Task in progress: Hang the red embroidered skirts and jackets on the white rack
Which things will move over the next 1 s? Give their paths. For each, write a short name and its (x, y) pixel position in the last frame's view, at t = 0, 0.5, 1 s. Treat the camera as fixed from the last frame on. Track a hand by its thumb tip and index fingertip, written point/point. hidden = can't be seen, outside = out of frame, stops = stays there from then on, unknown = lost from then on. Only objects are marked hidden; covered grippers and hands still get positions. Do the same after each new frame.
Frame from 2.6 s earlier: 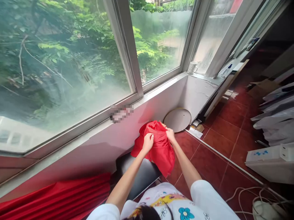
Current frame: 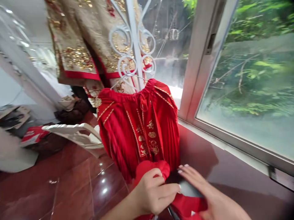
red jacket with gold embroidery: (168, 193) (119, 182) (84, 180)
left hand: (173, 192)/(172, 195) (94, 188)/(96, 184) (45, 195)/(45, 181)
right hand: (202, 216)/(184, 179) (134, 159)/(123, 169) (91, 163)/(87, 161)

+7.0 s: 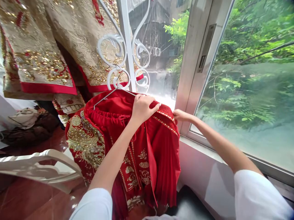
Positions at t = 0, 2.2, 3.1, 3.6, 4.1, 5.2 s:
red jacket with gold embroidery: (108, 131) (157, 140) (131, 129) (136, 133) (131, 132) (132, 136)
red pleated embroidered skirt: (138, 156) (139, 160) (135, 176) stops
left hand: (160, 105)/(155, 104) (164, 97)/(161, 100) unknown
right hand: (172, 116)/(175, 117) (169, 100)/(166, 101) (152, 131)/(150, 127) (166, 131)/(169, 142) (171, 150)/(166, 153) (144, 102)/(147, 101)

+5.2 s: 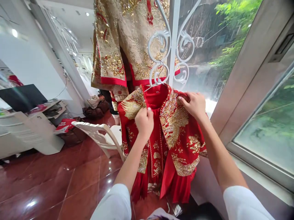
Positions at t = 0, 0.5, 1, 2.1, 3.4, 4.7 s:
red jacket with gold embroidery: (163, 128) (158, 130) (161, 127) (162, 129) (162, 124) (162, 121)
left hand: (148, 108)/(151, 116) (154, 114)/(150, 117) (140, 93)/(140, 100) (162, 129)/(165, 132) unknown
right hand: (180, 97)/(183, 96) (176, 97)/(178, 95) (173, 86)/(178, 93) (158, 127)/(165, 133) (164, 157)/(163, 156) (171, 175)/(174, 178)

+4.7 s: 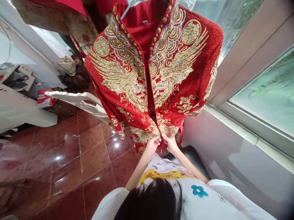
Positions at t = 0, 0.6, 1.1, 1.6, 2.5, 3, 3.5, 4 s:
right hand: (162, 134)/(165, 136) (161, 138)/(164, 134) (161, 138)/(163, 136) (160, 136)/(162, 136) (157, 135)/(159, 141) (156, 132)/(157, 140) (153, 130)/(154, 132) (153, 129)/(153, 132)

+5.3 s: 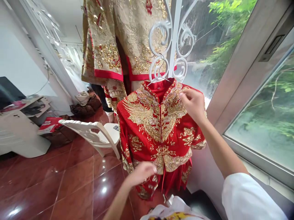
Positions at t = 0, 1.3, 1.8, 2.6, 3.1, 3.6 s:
red jacket with gold embroidery: (160, 125) (161, 122) (161, 123) (162, 126) (163, 126) (163, 132)
left hand: (158, 169)/(154, 170) (135, 95)/(132, 95) (126, 98)/(129, 101) (155, 107)/(159, 102) (145, 99)/(149, 100) (145, 119)/(124, 104)
right hand: (180, 93)/(178, 96) (193, 93)/(191, 92) unknown

